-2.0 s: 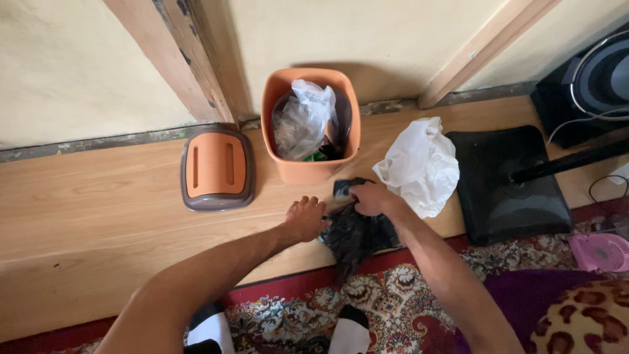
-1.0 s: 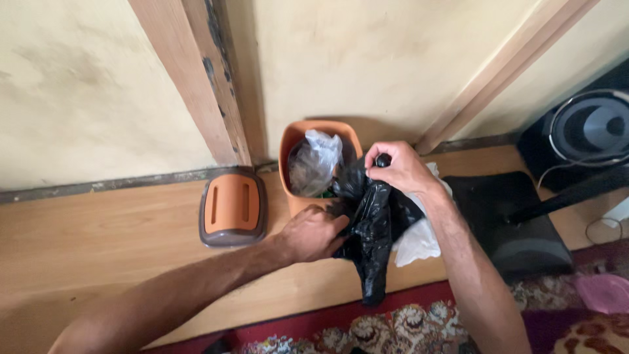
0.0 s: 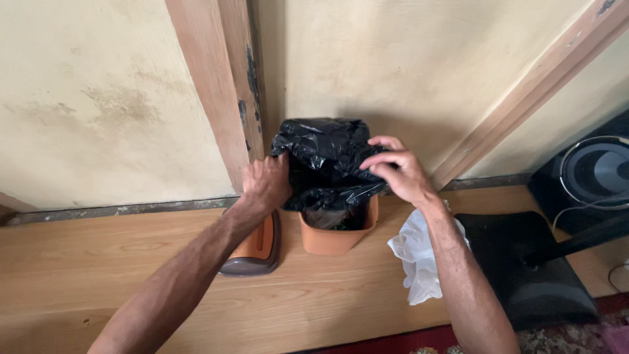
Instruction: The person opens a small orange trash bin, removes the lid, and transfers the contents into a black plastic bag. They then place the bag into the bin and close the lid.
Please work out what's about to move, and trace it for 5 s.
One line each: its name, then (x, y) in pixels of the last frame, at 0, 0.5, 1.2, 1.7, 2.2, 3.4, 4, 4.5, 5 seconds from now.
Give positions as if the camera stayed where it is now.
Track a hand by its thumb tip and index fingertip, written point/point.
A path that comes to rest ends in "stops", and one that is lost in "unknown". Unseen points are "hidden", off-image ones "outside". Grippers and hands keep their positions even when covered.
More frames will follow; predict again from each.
black plastic bag: (326, 162) (338, 176) (317, 213) (298, 184) (270, 220) (277, 227) (272, 223) (263, 234) (264, 223)
large translucent plastic bag: hidden hidden hidden hidden (328, 194) (340, 162) (332, 154) (282, 199) (268, 222)
left hand: (284, 183)/(280, 160) (289, 209)/(309, 157) (318, 178)/(331, 168) (271, 193)/(271, 146) (234, 209)/(231, 201) (271, 230)/(261, 181) (264, 214)/(244, 171) (259, 205)/(235, 173) (264, 207)/(239, 170)
right hand: (374, 171)/(368, 170) (386, 179)/(385, 148) (346, 190)/(343, 157) (344, 191)/(326, 152) (336, 190)/(322, 173) (358, 162)/(361, 157) (341, 159)/(339, 151) (280, 211)/(277, 201) (282, 238)/(279, 231)

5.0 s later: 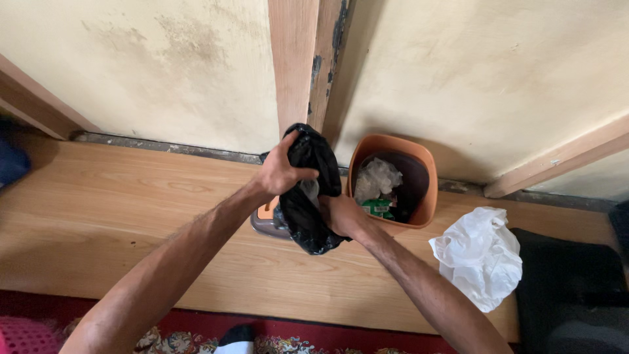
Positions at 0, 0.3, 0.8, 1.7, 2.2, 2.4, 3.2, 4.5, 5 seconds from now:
black plastic bag: (309, 192) (316, 190) (312, 195) (323, 209) (324, 198) (324, 194) (327, 190) (316, 174) (321, 178)
crinkled clear plastic wrapper: (378, 178) (378, 178) (378, 178) (379, 171) (390, 176) (399, 170) (336, 167) hidden hidden
left hand: (315, 176)/(295, 131) (297, 184)/(302, 135) (303, 193)/(308, 141) (309, 203)/(307, 153) (312, 192)/(309, 141) (311, 190)/(310, 137) (319, 179)/(313, 116) (291, 174)/(300, 115) (307, 192)/(306, 130)
right hand: (323, 211)/(321, 203) (338, 207)/(339, 206) (332, 221)/(334, 223) (369, 194)/(365, 179) (396, 165)/(393, 164) (407, 158)/(404, 157) (341, 166)/(338, 155) (357, 154)/(355, 153) (365, 156)/(360, 157)

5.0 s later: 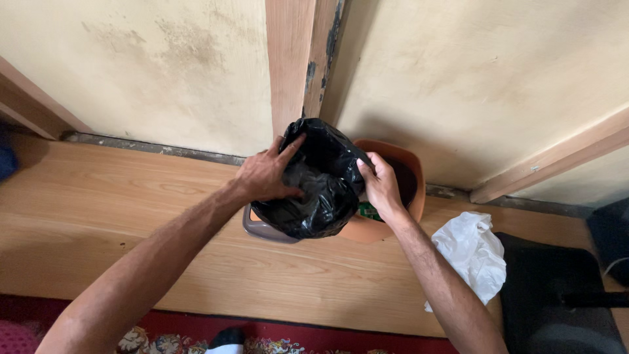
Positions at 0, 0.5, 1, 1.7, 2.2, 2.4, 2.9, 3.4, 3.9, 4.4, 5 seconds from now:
black plastic bag: (314, 181) (309, 195) (308, 199) (321, 208) (317, 208) (316, 210) (318, 209) (317, 210) (319, 216) (310, 228) (306, 210)
crumpled whitish plastic wrap: hidden hidden hidden (369, 177) (364, 179) (365, 179) (378, 174) (378, 168) (340, 180) (306, 194) hidden
left hand: (301, 195)/(301, 134) (274, 188)/(271, 186) (280, 205)/(301, 169) (308, 208)/(308, 156) (304, 209)/(305, 157) (304, 210)/(304, 158) (305, 210)/(304, 156) (305, 211)/(305, 157) (298, 206)/(304, 153) (303, 207)/(298, 163) (292, 180)/(292, 161)
right hand: (358, 160)/(353, 161) (353, 172)/(348, 173) (358, 180)/(359, 170) (378, 177)/(377, 164) (370, 182)/(366, 169) (371, 183)/(370, 179) (384, 171)/(387, 171) (389, 162)/(391, 162) (350, 172)/(353, 161) (313, 200)/(305, 181) (330, 190)/(336, 160)

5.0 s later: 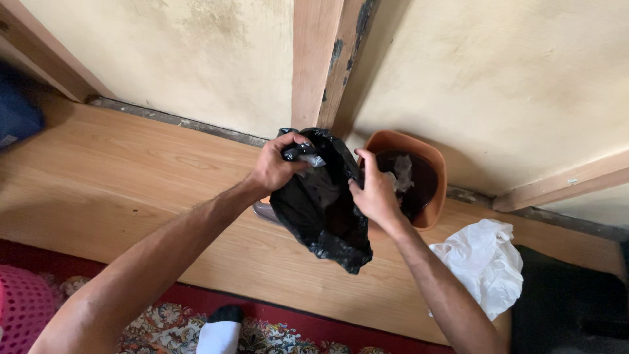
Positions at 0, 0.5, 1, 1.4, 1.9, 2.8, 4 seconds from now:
black plastic bag: (320, 200) (325, 193) (329, 194) (327, 183) (324, 191) (331, 229) (326, 237)
left hand: (310, 167)/(312, 147) (310, 181)/(316, 135) (335, 195)/(339, 180) (299, 185)/(301, 176) (294, 194)/(306, 179) (322, 192)/(318, 185) (322, 196)/(318, 192)
right hand: (349, 181)/(358, 150) (372, 162)/(365, 152) (373, 160)/(363, 154) (371, 164)/(359, 159) (375, 159)/(365, 155) (354, 192)/(350, 186) (408, 183)/(399, 162)

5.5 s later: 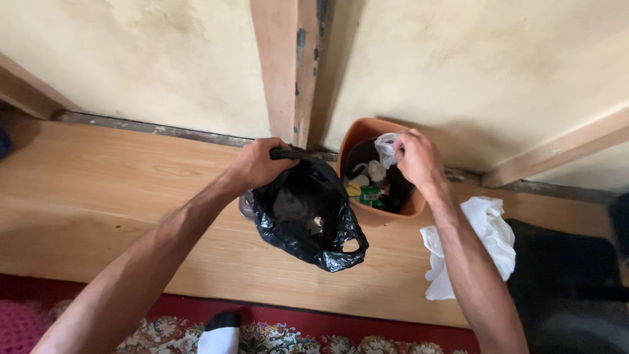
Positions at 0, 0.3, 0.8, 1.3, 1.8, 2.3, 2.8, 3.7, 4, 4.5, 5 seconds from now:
black plastic bag: (305, 211) (301, 205) (296, 201) (304, 208) (328, 236) (348, 248) (339, 287) stops
small clear plastic scrap: (386, 149) (366, 144) (295, 188) (365, 248) (365, 248) (365, 248) (365, 248) hidden hidden hidden hidden
curved tinted plastic visor: (366, 148) (366, 148) (366, 148) (366, 148) (366, 148) (366, 148) (366, 148) (404, 137) (404, 134) (405, 136) (403, 123)
left hand: (295, 163)/(288, 156) (291, 153)/(284, 146) (287, 146)/(283, 140) (289, 166)/(295, 164) (313, 207)/(318, 208) (333, 227)/(329, 208) (360, 181)/(344, 165) (357, 157)/(358, 146) (358, 151)/(353, 146) (361, 154)/(350, 147) (363, 160)/(348, 140)
right hand: (397, 150)/(397, 146) (384, 145)/(386, 140) (322, 181)/(325, 176) (334, 201)/(334, 172) (363, 210)/(368, 204) (391, 229)/(392, 227) (398, 216)/(409, 215) (418, 156)/(426, 144) (424, 149)/(429, 149) (427, 151)/(431, 154) (430, 152)/(435, 151)

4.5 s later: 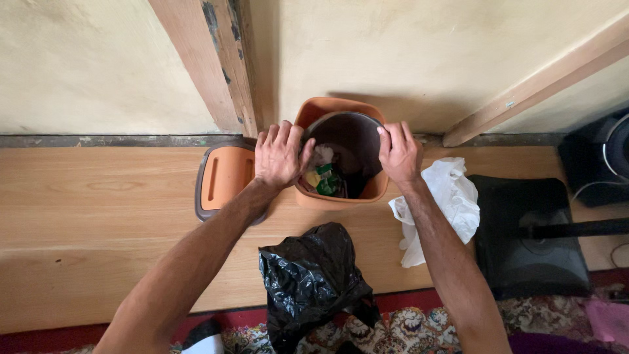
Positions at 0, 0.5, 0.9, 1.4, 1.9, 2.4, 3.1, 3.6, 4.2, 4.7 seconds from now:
curved tinted plastic visor: (346, 126) (342, 112) (343, 112) (348, 99) (360, 110) (351, 110) (316, 100) (389, 118) (475, 156) (487, 140)
left hand: (312, 142)/(298, 135) (315, 148)/(296, 128) (315, 148)/(294, 127) (313, 128)/(292, 104) (301, 110)/(300, 106) (272, 102)/(304, 112) (215, 101)/(261, 113) (308, 96)/(334, 98) (409, 110)/(419, 115) (421, 153)/(407, 119)
right hand: (381, 128)/(386, 130) (384, 129)/(389, 127) (385, 131)/(391, 128) (402, 126)/(410, 123) (421, 117)/(427, 116) (418, 107)/(426, 111) (382, 122)/(380, 93) (493, 124)/(432, 114) (544, 153)/(472, 138) (505, 148)/(475, 143)

